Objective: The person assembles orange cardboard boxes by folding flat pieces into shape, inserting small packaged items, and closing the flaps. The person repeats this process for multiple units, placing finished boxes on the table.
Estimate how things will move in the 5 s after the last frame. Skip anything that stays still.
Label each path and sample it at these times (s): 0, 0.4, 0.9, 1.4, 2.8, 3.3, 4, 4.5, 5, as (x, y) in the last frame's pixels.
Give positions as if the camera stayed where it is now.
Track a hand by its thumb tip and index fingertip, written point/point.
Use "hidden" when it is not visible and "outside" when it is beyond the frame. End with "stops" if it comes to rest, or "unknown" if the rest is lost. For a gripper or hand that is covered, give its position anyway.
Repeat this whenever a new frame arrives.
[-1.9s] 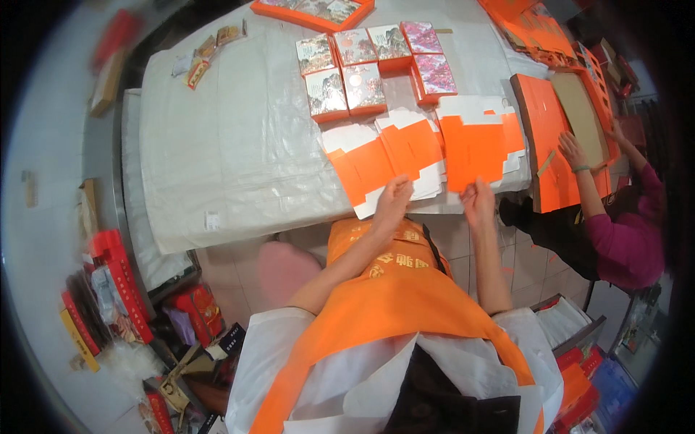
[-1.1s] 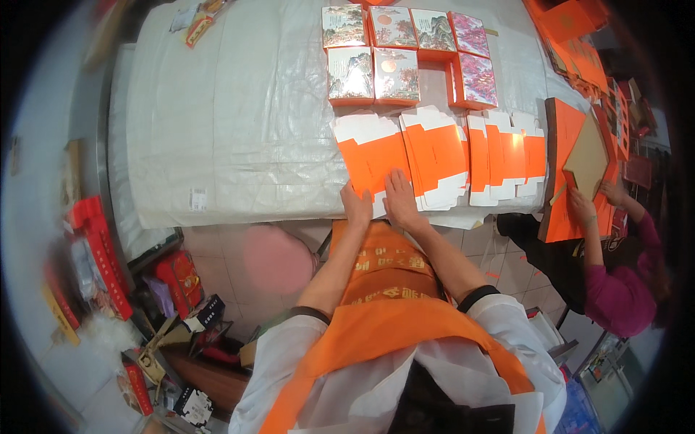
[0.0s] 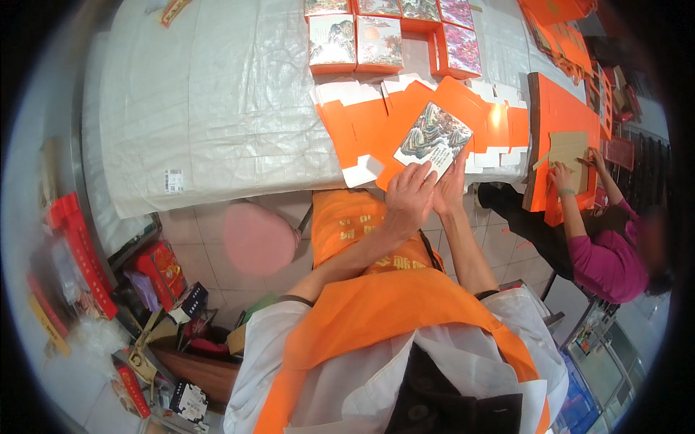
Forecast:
orange box with landscape print: (494, 125) (494, 125) (494, 125) (494, 122) (545, 139) (504, 169) (481, 157) (511, 192) (535, 286)
flat orange box blank with landscape print: (431, 136) (430, 134) (385, 126) (459, 119) stops
left hand: (431, 195)/(433, 172) (430, 188)/(422, 159) (367, 158)/(365, 151) (344, 154)/(323, 143) (386, 150)/(383, 140) (463, 149)/(449, 131) (445, 145)/(423, 118) (425, 184)/(390, 129) (432, 224)/(433, 186)
right hand: (465, 152)/(439, 136) (454, 156)/(430, 142) (407, 166)/(391, 152) (459, 142)/(482, 135) (537, 158)/(538, 151) (479, 177)/(478, 161) (435, 175)/(433, 156) (501, 232)/(496, 203) (498, 205)/(483, 206)

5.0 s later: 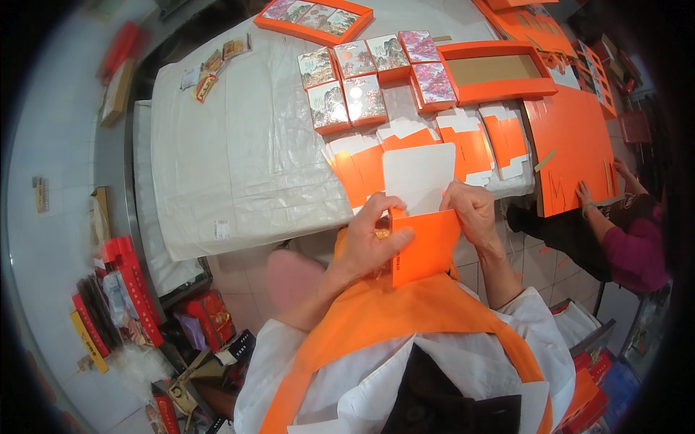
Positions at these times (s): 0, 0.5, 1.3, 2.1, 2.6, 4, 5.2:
orange box with landscape print: (422, 233) (417, 238) (414, 253) (314, 210) (255, 200) (235, 173) (328, 178)
silver-white snack packet: (190, 78) (190, 78) (190, 78) (190, 78) (189, 80) (243, 132) (243, 132)
brown and silver mooncake packet: (236, 47) (236, 47) (236, 47) (236, 47) (236, 47) (251, 80) hidden
left hand: (400, 231)/(396, 201) (405, 216)/(397, 200) (384, 215)/(393, 207) (246, 172)/(247, 168) (215, 195)/(218, 198) (202, 170)/(200, 164) (258, 205)/(251, 182)
right hand: (449, 201)/(439, 206) (438, 209)/(439, 194) (439, 201)/(421, 201) (242, 134)/(242, 140) (198, 83)/(194, 71) (269, 82)/(268, 79) (350, 205)/(340, 196)

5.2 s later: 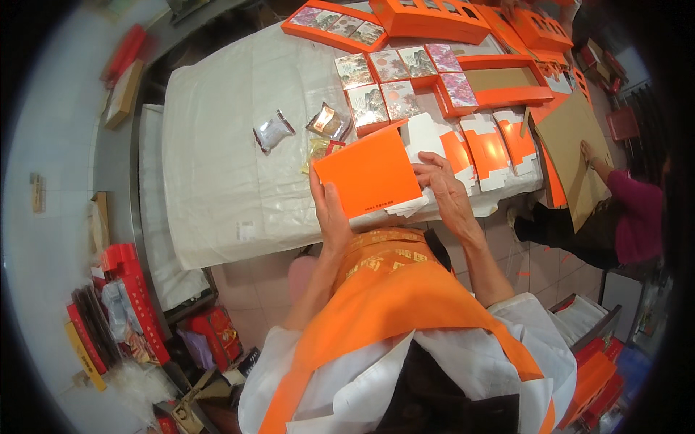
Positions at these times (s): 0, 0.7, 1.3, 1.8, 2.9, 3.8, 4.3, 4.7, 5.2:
orange box with landscape print: (369, 174) (403, 239) (400, 236) (401, 236) (420, 171) (428, 96) stops
orange box with white flaps: (488, 149) (488, 149) (488, 149) (488, 149) (488, 149) (488, 149) (488, 149) (485, 148) (456, 139)
left hand: (327, 184)/(314, 164) (377, 214)/(379, 208) (391, 215)/(383, 202) (389, 205)/(392, 196) (419, 154)/(402, 146) (337, 202)/(335, 202) (411, 198)/(410, 197) (458, 190)/(457, 190) (446, 147)/(445, 150)
right hand: (431, 177)/(416, 173) (424, 196)/(416, 194) (424, 204)/(423, 194) (428, 197)/(420, 197) (451, 182)/(446, 175) (448, 132)/(448, 129) (471, 171)/(485, 160) (476, 166)/(481, 161) (468, 187)/(467, 173)

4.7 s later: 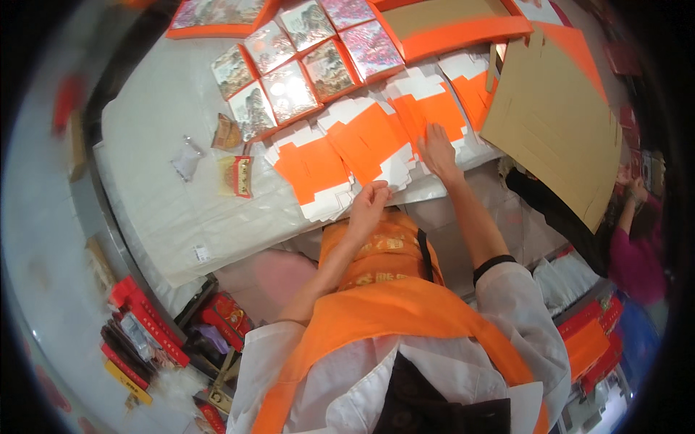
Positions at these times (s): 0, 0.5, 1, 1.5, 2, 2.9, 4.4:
orange box with white flaps: (428, 116) (328, 169) (264, 241) (242, 245) (279, 335) (262, 365) (206, 332)
left hand: (384, 190)/(386, 185) (329, 170)/(341, 161) (255, 239)/(276, 214) (250, 236)/(243, 212) (287, 299)/(257, 247) (269, 311)/(253, 294) (226, 301)/(218, 291)
right hand: (420, 138)/(429, 129) (370, 215)/(367, 196) (327, 240)/(312, 218) (286, 286)/(280, 280) (313, 289)/(295, 261) (310, 303)/(298, 293) (238, 282)/(235, 282)

